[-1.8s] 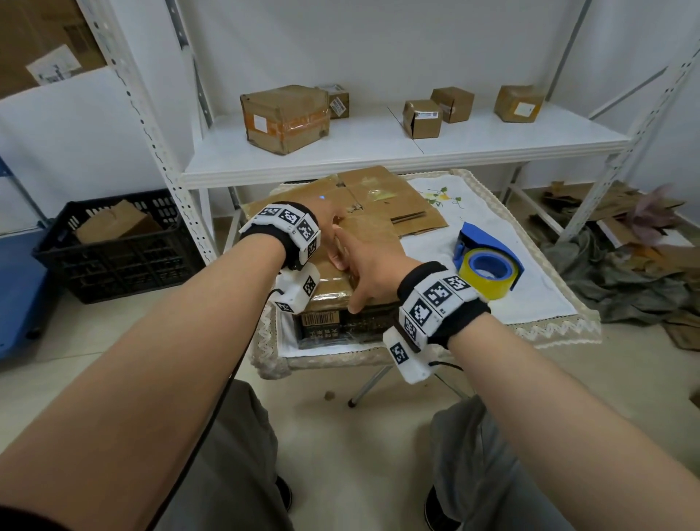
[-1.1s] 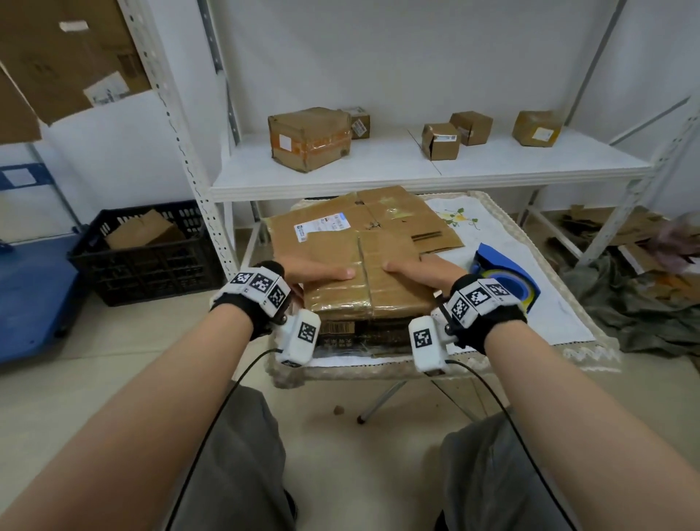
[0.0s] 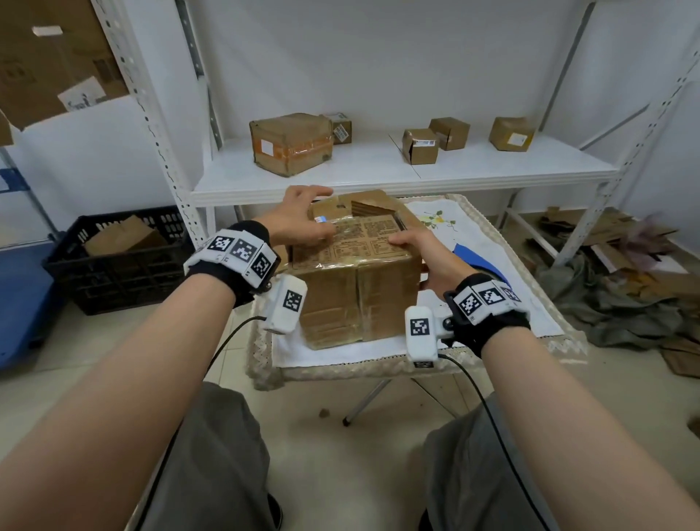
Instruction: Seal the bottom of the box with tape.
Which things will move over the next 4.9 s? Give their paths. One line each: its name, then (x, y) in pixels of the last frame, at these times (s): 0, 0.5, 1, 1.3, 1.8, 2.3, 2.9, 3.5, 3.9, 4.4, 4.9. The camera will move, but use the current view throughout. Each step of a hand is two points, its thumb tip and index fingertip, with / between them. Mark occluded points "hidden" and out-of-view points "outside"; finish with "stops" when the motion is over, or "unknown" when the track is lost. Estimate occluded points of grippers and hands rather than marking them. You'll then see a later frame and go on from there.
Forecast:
blue tape dispenser with yellow roll: (477, 264) (466, 275) (467, 276) (474, 227) (432, 180) (418, 179) (401, 171) (438, 188) (442, 183) (442, 194) (448, 291)
left hand: (340, 232)/(330, 195) (371, 245)/(358, 220) (367, 244)/(357, 216) (368, 247)/(354, 207) (359, 143)/(376, 195) (366, 166)/(363, 171) (343, 148)/(336, 153) (253, 85)/(255, 98) (319, 39)/(314, 39) (394, 88)/(391, 89) (417, 89)/(389, 63)
right hand: (390, 239)/(388, 244) (476, 278)/(496, 264) (485, 287)/(494, 281) (489, 251)/(507, 218) (454, 207)/(466, 142) (434, 205)/(441, 144) (403, 205)/(425, 135) (434, 214)/(457, 158) (431, 205)/(460, 163) (431, 210)/(463, 182) (453, 267)/(462, 281)

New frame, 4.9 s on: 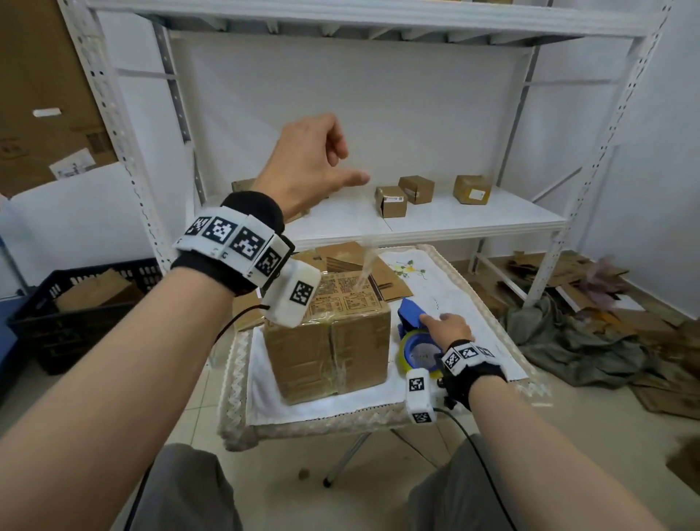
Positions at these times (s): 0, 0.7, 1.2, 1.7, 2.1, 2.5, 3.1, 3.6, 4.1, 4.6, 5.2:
blue tape dispenser with yellow roll: (417, 339) (408, 363) stops
left hand: (369, 174)/(345, 154) (343, 145)/(313, 128) (322, 150)/(296, 140) (270, 214)/(259, 205) (264, 284)/(244, 265) (264, 321)/(260, 319) (264, 324)/(261, 329) (268, 325)/(264, 329) (266, 320)/(262, 326) (288, 328)/(278, 330) (291, 331)/(283, 340)
right hand: (420, 316)/(430, 329) (380, 242)/(368, 230) (377, 247)/(384, 227) (379, 248)/(390, 228) (388, 276)/(398, 250) (387, 304)/(395, 269) (387, 315)/(395, 280) (392, 316)/(400, 280) (388, 311)/(389, 278) (394, 304)/(403, 273) (398, 308)/(400, 275)

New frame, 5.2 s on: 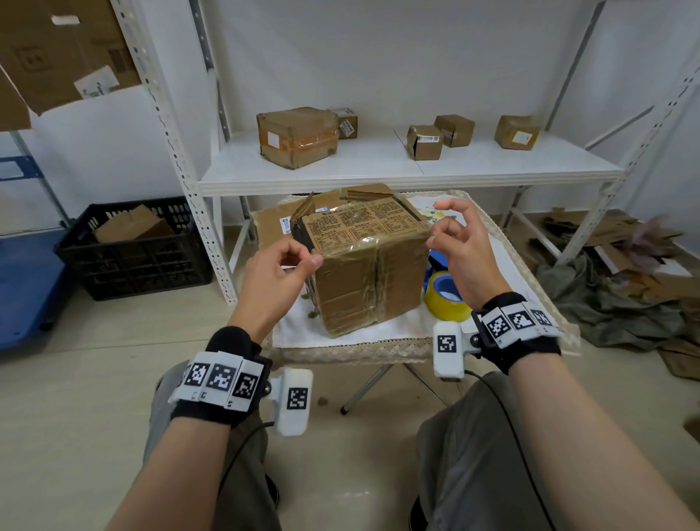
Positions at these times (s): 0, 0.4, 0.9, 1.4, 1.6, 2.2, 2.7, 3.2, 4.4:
taped cardboard box with printed sides: (364, 263) (364, 258) (355, 258) (355, 258) (355, 257) (353, 253) (346, 254) stops
left hand: (319, 256)/(310, 265) (310, 240)/(303, 255) (300, 240)/(291, 244) (301, 239)/(291, 242) (301, 241)/(291, 243) (325, 244)/(295, 237) (339, 245)/(288, 231) (312, 235)/(288, 232) (299, 233)/(283, 238)
right hand: (430, 242)/(435, 207) (426, 233)/(434, 199) (413, 238)/(427, 206) (411, 235)/(426, 205) (411, 229)/(426, 199) (405, 228)/(420, 188) (354, 238)/(388, 185) (387, 225)/(405, 190) (394, 227)/(403, 197)

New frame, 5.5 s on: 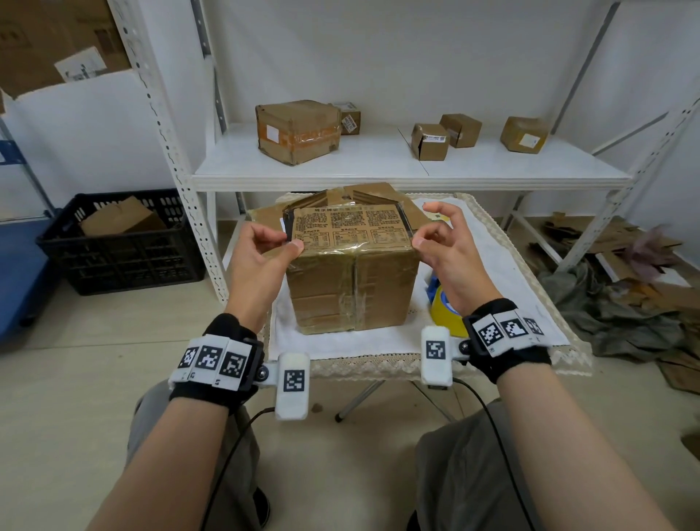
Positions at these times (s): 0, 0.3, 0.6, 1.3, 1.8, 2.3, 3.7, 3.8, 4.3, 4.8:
taped cardboard box with printed sides: (352, 265) (356, 265) (355, 268) (351, 268) (352, 268) (357, 267) (342, 208) (339, 194) (374, 219) (353, 264)
left hand: (298, 243)/(279, 237) (328, 240)/(344, 239) (365, 251)/(363, 242) (311, 257)/(304, 246) (291, 257)/(300, 252) (293, 254)/(304, 254) (284, 198)/(274, 169) (265, 189)/(251, 174) (318, 246)/(294, 242) (332, 272)/(287, 219)
right hand: (416, 245)/(423, 210) (411, 241)/(404, 195) (382, 247)/(368, 218) (370, 251)/(376, 231) (401, 243)/(401, 220) (421, 248)/(434, 231) (434, 236)/(399, 235) (421, 217)/(382, 225) (443, 223)/(458, 213) (401, 235)/(423, 210)

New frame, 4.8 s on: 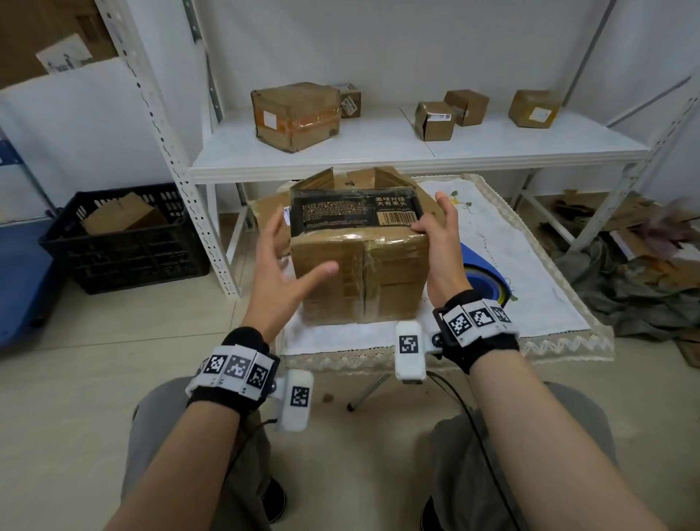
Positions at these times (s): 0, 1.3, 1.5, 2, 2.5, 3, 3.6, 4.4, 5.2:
blue tape dispenser with yellow roll: (482, 278) (530, 229) (502, 220) (476, 213) (476, 216) (483, 217) (506, 234) (486, 222) (459, 289)
left hand: (339, 264)/(288, 209) (370, 204)/(363, 212) (396, 183)/(404, 200) (412, 194)/(405, 208) (403, 199)/(404, 201) (424, 173)/(416, 183) (334, 83)/(327, 90) (447, 109)/(438, 109) (467, 123)/(436, 101)
right hand: (410, 221)/(432, 193) (519, 254)/(555, 227) (510, 241)/(537, 198) (489, 233)/(504, 187) (487, 241)/(506, 180) (471, 244)/(513, 180) (480, 253)/(526, 209) (465, 244)/(504, 206) (491, 198)/(471, 196)

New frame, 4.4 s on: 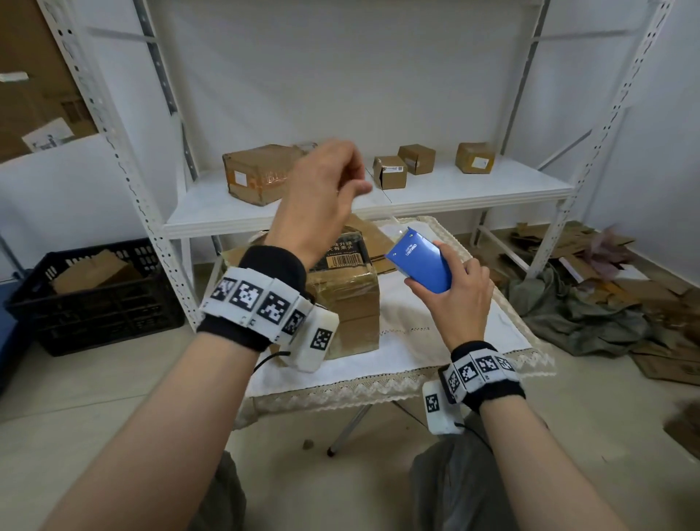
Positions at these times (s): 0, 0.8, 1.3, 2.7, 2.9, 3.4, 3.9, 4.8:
blue tape dispenser with yellow roll: (419, 261) (414, 322) stops
left hand: (367, 178)/(359, 179) (381, 189)/(355, 174) (347, 161)/(320, 157) (264, 295)/(255, 292) (268, 286)/(258, 285) (274, 294)/(265, 294) (272, 304)/(264, 303) (269, 291)/(262, 292)
right hand: (409, 280)/(437, 246) (424, 240)/(409, 239) (396, 248)/(391, 231) (374, 273)/(383, 239) (377, 265)/(386, 232) (380, 273)/(387, 238) (377, 285)/(386, 243) (370, 284)/(383, 239)

